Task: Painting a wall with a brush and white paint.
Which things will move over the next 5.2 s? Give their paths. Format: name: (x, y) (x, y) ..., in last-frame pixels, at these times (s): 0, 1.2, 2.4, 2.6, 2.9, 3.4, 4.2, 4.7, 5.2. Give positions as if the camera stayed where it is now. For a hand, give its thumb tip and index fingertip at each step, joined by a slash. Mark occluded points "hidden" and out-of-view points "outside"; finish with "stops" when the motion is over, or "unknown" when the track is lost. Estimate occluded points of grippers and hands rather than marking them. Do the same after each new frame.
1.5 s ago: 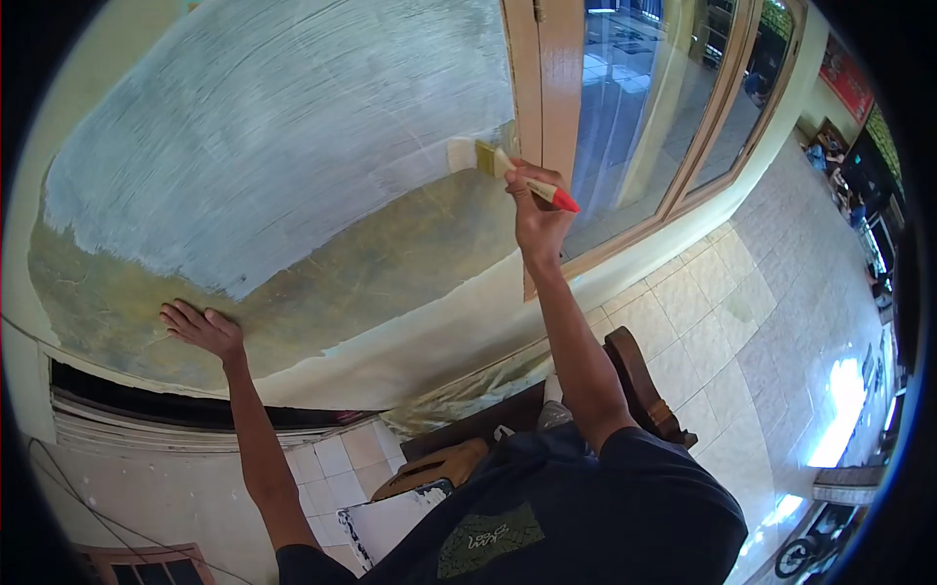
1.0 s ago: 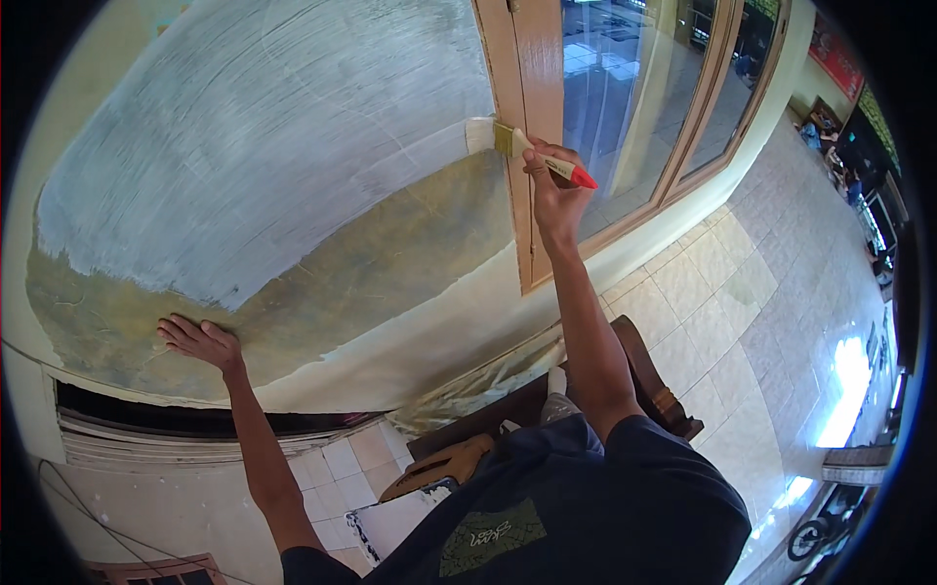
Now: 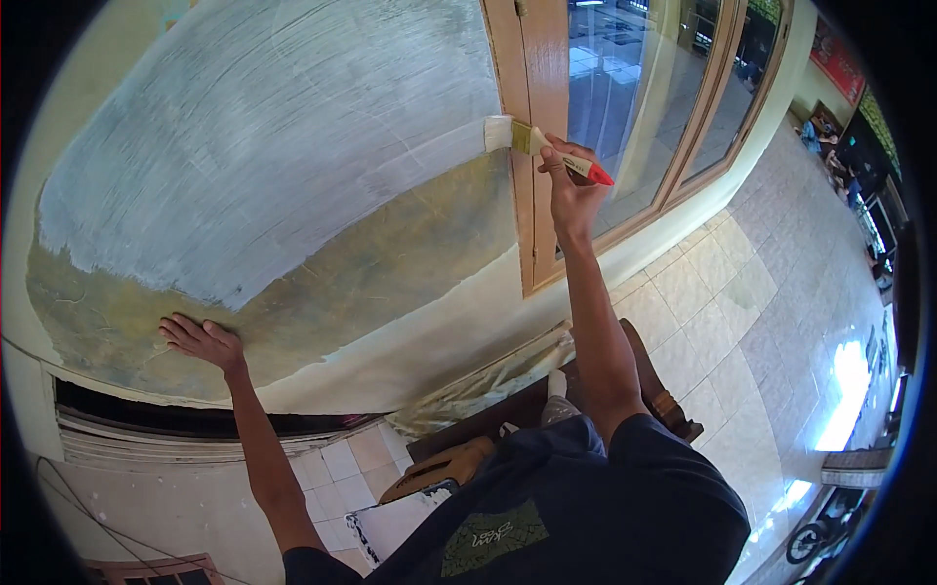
paintbrush with red-tipped wooden handle: (549, 151) (573, 152) (556, 155) (566, 160) (561, 151) (545, 150) (439, 179) (278, 279) (365, 217)
right hand: (547, 149)/(553, 144) (573, 154)/(580, 151) (557, 161)/(563, 157) (562, 166)/(570, 162) (556, 156)/(565, 151) (539, 152)/(545, 148) (440, 188)/(443, 186) (274, 305)/(269, 298) (356, 221)/(355, 222)

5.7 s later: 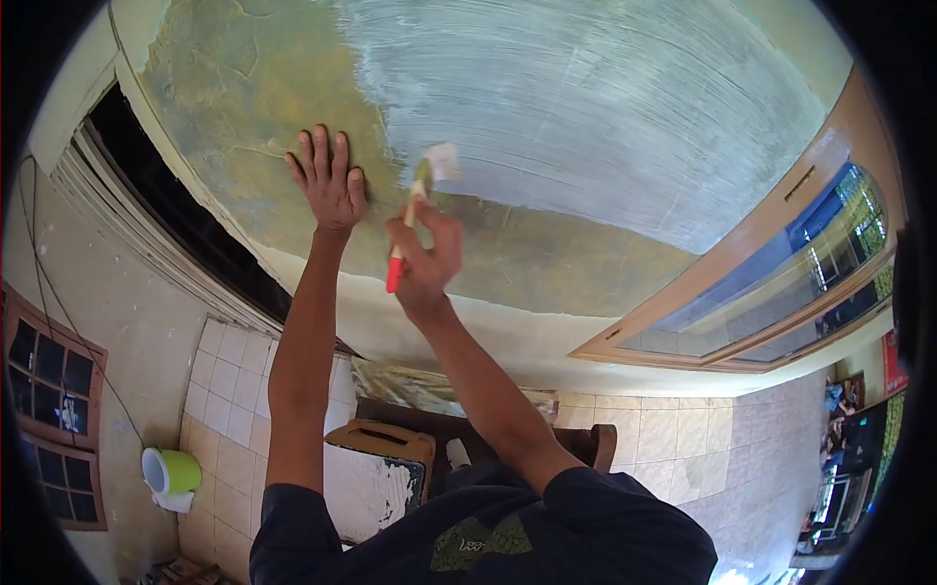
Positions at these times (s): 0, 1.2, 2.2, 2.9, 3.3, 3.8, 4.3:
paintbrush with red-tipped wooden handle: (413, 209) (380, 190) (460, 236) (519, 247) (391, 233) (604, 256) (692, 290)
left hand: (353, 169)/(340, 130) (345, 164)/(335, 126) (315, 168)/(304, 131) unknown
right hand: (396, 226)/(390, 224) (366, 204)/(354, 205) (436, 232)/(433, 231) (501, 248)/(501, 250) (392, 247)/(386, 245) (597, 261)/(604, 264) (685, 293)/(693, 294)

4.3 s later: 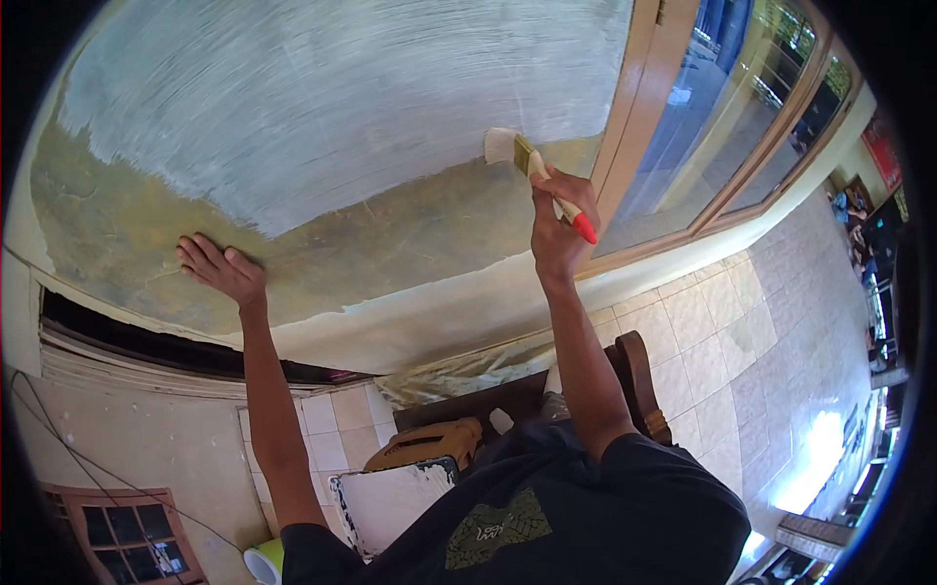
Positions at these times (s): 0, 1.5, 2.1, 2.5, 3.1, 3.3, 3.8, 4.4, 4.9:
paintbrush with red-tipped wooden handle: (540, 175) (576, 149) (447, 168) (318, 218) (217, 281) (201, 293) (225, 264) (342, 213) (476, 174)
left hand: (228, 249)/(194, 232) (255, 229)/(220, 211) (223, 241)/(190, 227) (198, 253)/(170, 239) (180, 265)/(155, 251) (176, 270)/(154, 251) (175, 268)/(152, 251) (203, 250)/(175, 234) (230, 238)/(199, 222)
right hand: (535, 183)/(540, 181) (559, 152)/(563, 145) (430, 178)/(425, 172) (308, 230)/(297, 229) (219, 292)/(205, 292) (207, 305)/(192, 305) (228, 271)/(225, 269) (342, 223)/(338, 218) (469, 185)/(473, 180)

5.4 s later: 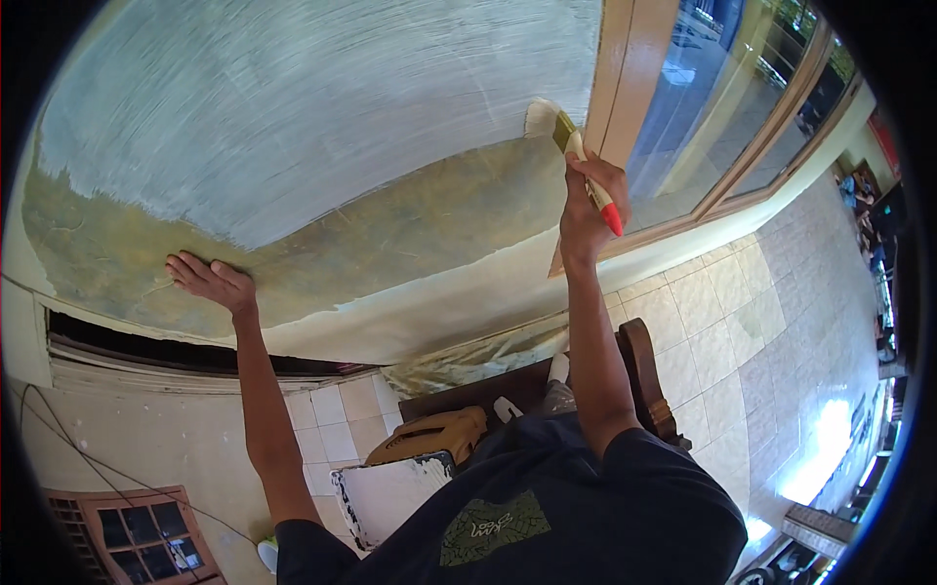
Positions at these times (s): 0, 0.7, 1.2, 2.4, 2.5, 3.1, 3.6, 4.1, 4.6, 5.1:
paintbrush with red-tipped wooden handle: (578, 158) (634, 166) (652, 177) (510, 166) (493, 167) (262, 253) (210, 321) (425, 164) (191, 294) (170, 332)
right hand: (567, 162)/(576, 160) (624, 169)/(631, 163) (643, 179)/(654, 176) (493, 172)/(495, 164) (474, 176)/(475, 167) (257, 262)/(245, 266) (214, 326)/(204, 333) (413, 166)/(402, 163) (195, 302)/(179, 304) (174, 335)/(163, 339)

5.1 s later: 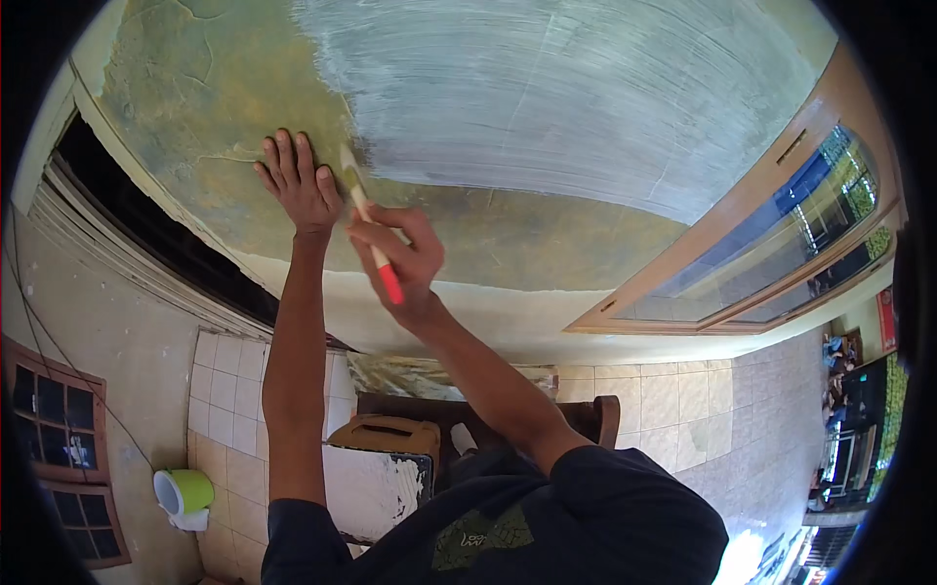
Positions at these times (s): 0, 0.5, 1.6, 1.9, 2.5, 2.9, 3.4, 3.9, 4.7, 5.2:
paintbrush with red-tipped wooden handle: (367, 219) (567, 219) (749, 296) (744, 312) (605, 296) (490, 322) (382, 498) (335, 533) (343, 536) (316, 540)
left hand: (321, 166)/(301, 129) (346, 166)/(323, 128) (401, 185)/(373, 143) (398, 187)/(364, 146) (499, 292)/(477, 264) (450, 415)/(426, 405) (387, 553)/(365, 552) (362, 580)/(343, 580) (371, 570)/(358, 568) (368, 576)/(357, 573)
right hand: (361, 226)/(359, 221) (555, 223)/(565, 221) (743, 293)/(750, 294) (738, 307)/(743, 308) (602, 297)/(604, 287) (492, 319)/(489, 310) (380, 499)/(376, 491) (337, 532)/(332, 531) (348, 535)/(343, 538) (315, 545)/(313, 543)

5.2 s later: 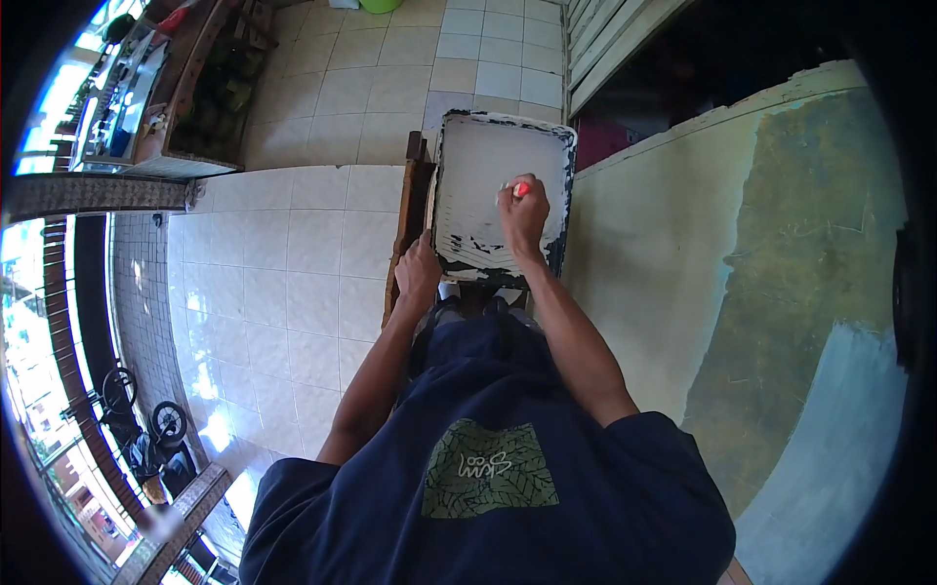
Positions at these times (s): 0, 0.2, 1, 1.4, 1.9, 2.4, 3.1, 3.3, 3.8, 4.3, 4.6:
paintbrush with red-tipped wooden handle: (514, 190) (474, 176) (553, 209) (541, 217) (547, 220) (547, 239) (526, 216) (532, 222) (522, 237) (544, 229) (557, 231)
right hand: (503, 185)/(508, 184) (480, 174)/(484, 173) (551, 207)/(555, 207) (534, 226)/(531, 220) (542, 230)/(538, 223) (541, 248)/(535, 238) (527, 219)/(528, 214) (532, 237)/(531, 228) (526, 249)/(520, 238) (544, 237)/(545, 232) (559, 244)/(555, 240)

